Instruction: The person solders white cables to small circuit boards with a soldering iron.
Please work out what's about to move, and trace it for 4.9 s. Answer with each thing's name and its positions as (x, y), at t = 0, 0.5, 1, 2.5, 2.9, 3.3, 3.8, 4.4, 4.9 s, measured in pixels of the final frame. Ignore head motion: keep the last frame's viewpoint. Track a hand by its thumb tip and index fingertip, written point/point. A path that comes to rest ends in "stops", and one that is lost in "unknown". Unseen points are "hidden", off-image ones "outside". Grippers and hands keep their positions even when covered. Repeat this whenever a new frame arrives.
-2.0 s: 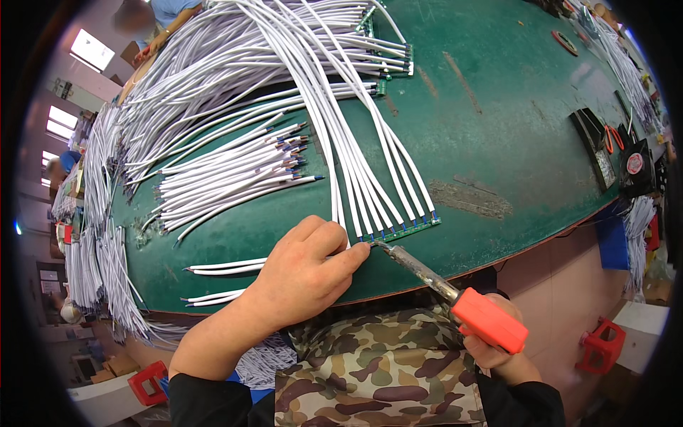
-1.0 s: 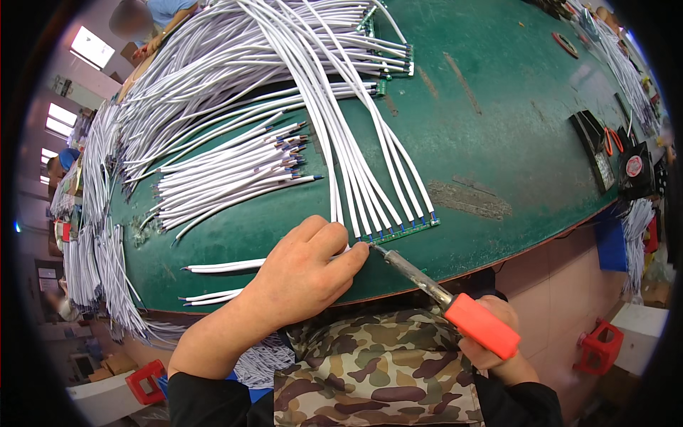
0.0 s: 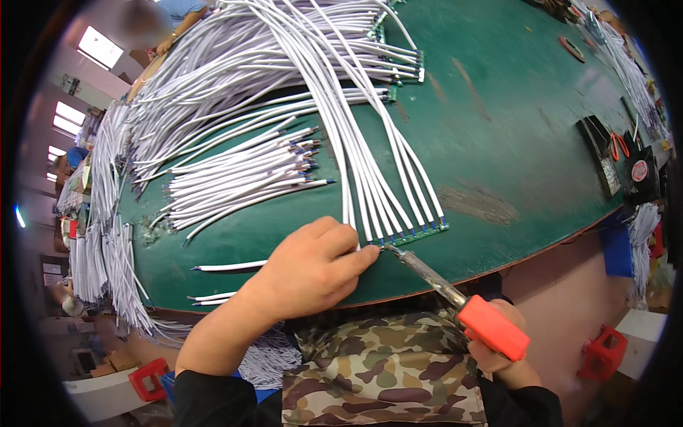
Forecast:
soldering iron with red handle: (466, 309) (477, 303) (481, 302) (468, 306) (466, 308) (469, 310) (467, 307) (473, 311) (473, 308)
short white cable: (254, 200) (246, 203) (248, 199) (289, 263) stops
left hand: (347, 269)/(375, 252) (301, 197)/(312, 179) (301, 190)/(307, 181) (360, 262)/(385, 247) stops
right hand: (476, 333)/(472, 331) (473, 336)/(478, 326) (475, 339)/(486, 316) (470, 336)/(473, 331) (467, 337)/(483, 309) (471, 339)/(477, 320) (468, 341)/(488, 302) (472, 337)/(475, 327) (475, 337)/(478, 325)

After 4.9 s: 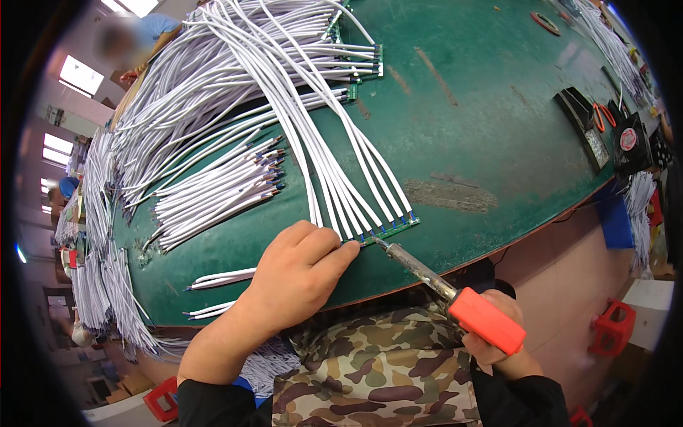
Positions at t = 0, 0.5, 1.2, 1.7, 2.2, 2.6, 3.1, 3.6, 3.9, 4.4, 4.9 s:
soldering iron with red handle: (458, 301) (467, 292) (474, 287) (474, 294) (462, 297) (457, 299) (453, 299) (457, 298) (461, 293) (472, 288) (480, 287)
short white cable: hidden hidden (192, 192) (270, 264) (271, 264) (273, 264) (274, 263) (272, 262) (270, 262) (271, 258) hidden
short white cable: hidden hidden hidden hidden hidden hidden hidden hidden hidden (211, 223) (261, 260)
left hand: (331, 264)/(353, 247) (323, 268)/(344, 251) (235, 185)/(241, 167) (340, 259)/(356, 248) (337, 262)/(359, 247) stops
right hand: (462, 331)/(466, 317) (468, 326)/(471, 315) (470, 328)/(477, 304) (466, 338)/(478, 300) (458, 338)/(475, 298) (460, 331)/(463, 322) (459, 330)/(463, 325) (461, 330)/(464, 322) (463, 331)/(467, 312) (469, 332)/(474, 303) (473, 331)/(477, 306)

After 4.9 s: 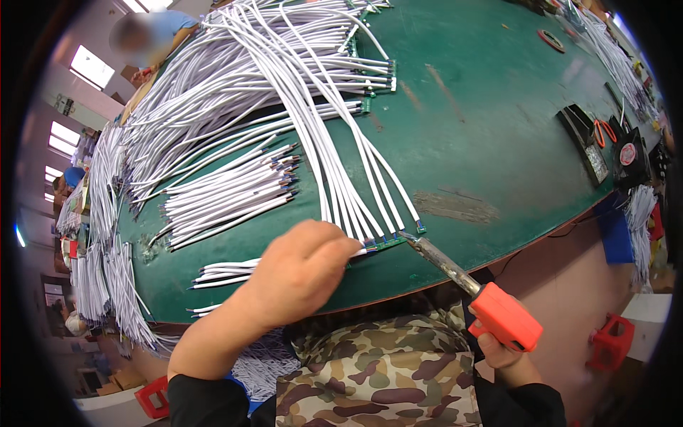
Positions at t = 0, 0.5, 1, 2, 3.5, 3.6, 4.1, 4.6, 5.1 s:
soldering iron with red handle: (481, 295) (470, 302) (468, 303) (458, 302) (450, 303) (450, 304) (463, 302) (442, 306) (451, 305)
bunch of short white cables: hidden hidden hidden (278, 257) (272, 261) (272, 261) (263, 258) (265, 262) (258, 263)
left hand: (337, 256)/(353, 242) (355, 264)/(380, 250) (349, 254)/(369, 243) (341, 265)/(358, 254) (325, 269)/(339, 256) (325, 269)/(339, 256) (315, 265)/(315, 251) (326, 271)/(327, 255) (314, 274)/(313, 260)
right hand: (474, 337)/(478, 313) (464, 344)/(475, 311) (462, 344)/(475, 307) (456, 344)/(469, 304) (455, 336)/(461, 331) (454, 337)/(460, 332) (453, 342)/(468, 304) (449, 339)/(457, 332) (455, 337)/(459, 330)

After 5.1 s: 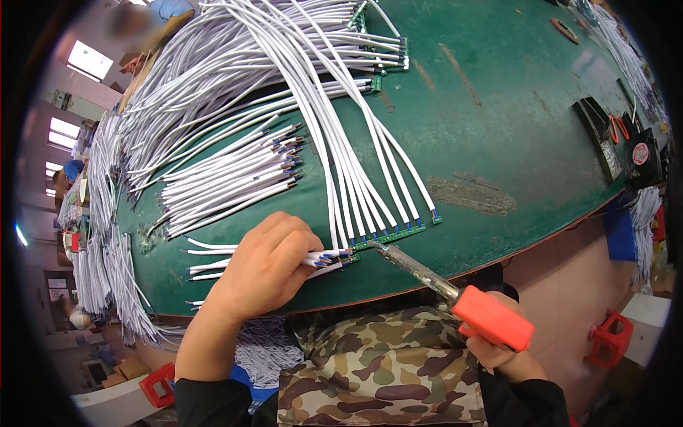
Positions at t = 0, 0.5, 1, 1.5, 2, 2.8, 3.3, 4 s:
soldering iron with red handle: (462, 299) (445, 300) (462, 300) (466, 297) (453, 300) (454, 301) (461, 299) (469, 294)
bunch of short white cables: (258, 254) (259, 255) (254, 256) (254, 266) (254, 265) (255, 268) (252, 264) (254, 252)
left hand: (318, 265)/(317, 251) (317, 264)/(321, 252) (303, 261)/(308, 245) (321, 282)/(320, 267) (317, 275)/(321, 265) (313, 278)/(318, 271) (313, 280)/(316, 271) (324, 268)/(315, 242)
right hand: (465, 333)/(469, 325) (447, 339)/(460, 301) (465, 329)/(467, 325) (459, 344)/(471, 300) (453, 345)/(463, 304) (454, 347)/(464, 303) (459, 343)/(469, 301) (466, 336)/(470, 324)

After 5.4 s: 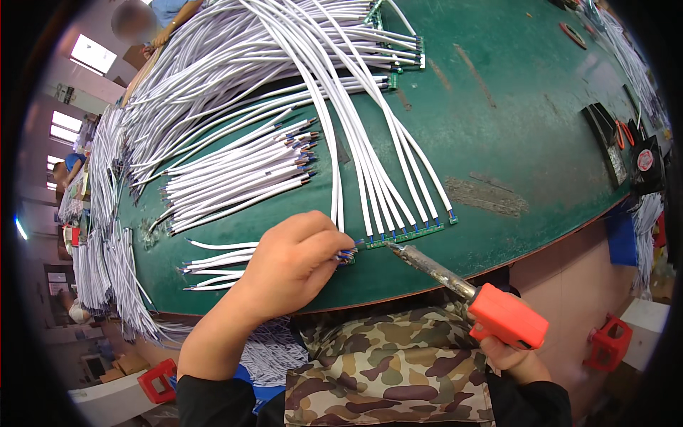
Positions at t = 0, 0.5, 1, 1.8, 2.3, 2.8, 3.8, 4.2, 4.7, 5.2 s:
soldering iron with red handle: (478, 297) (472, 300) (464, 303) (463, 305) (463, 306) (475, 302) (473, 303) stops
bunch of short white cables: (271, 258) (274, 251) (275, 250) (276, 251) (275, 252) (276, 247) (284, 253) stops
left hand: (329, 259)/(347, 244) (338, 267)/(365, 251) (336, 270)/(362, 252) (338, 272)/(362, 250) (337, 272)/(361, 250) (343, 261)/(348, 250) (346, 267)/(374, 249) stops
right hand: (469, 347)/(478, 305) (463, 345)/(477, 303) (468, 334)/(470, 325) (473, 327)/(471, 323) (473, 330)/(471, 326) (469, 338)/(485, 304) (479, 330)/(479, 325) (475, 330)/(475, 322) (476, 328)/(476, 325) (478, 329)/(483, 308)

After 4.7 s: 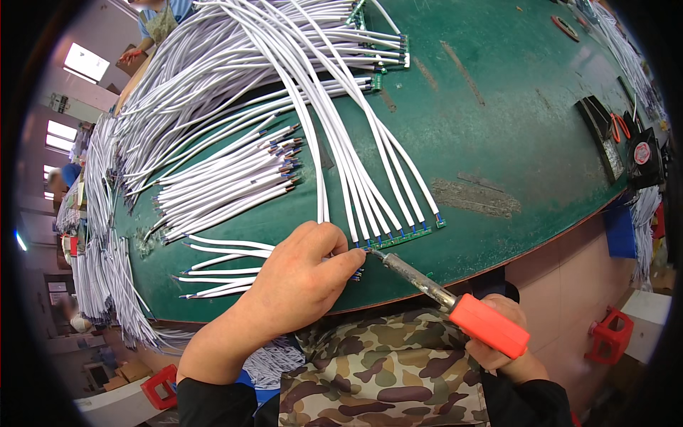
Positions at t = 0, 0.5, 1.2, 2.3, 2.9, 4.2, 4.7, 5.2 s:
soldering iron with red handle: (458, 306) (463, 308) (459, 308) (475, 302) (473, 305) (475, 305) (476, 304) (483, 304)
left hand: (336, 275)/(361, 257) (336, 275)/(359, 256) (340, 269)/(362, 256) (335, 243)/(339, 233) (349, 267)/(372, 251) (350, 272)/(371, 251) (351, 261)/(365, 245) (355, 260)/(375, 248)
right hand: (469, 330)/(469, 327) (471, 331)/(476, 311) (474, 330)/(475, 323) (480, 333)/(482, 327) (469, 340)/(488, 305) (467, 339)/(489, 305) (469, 343)/(491, 305) (482, 339)/(484, 329)

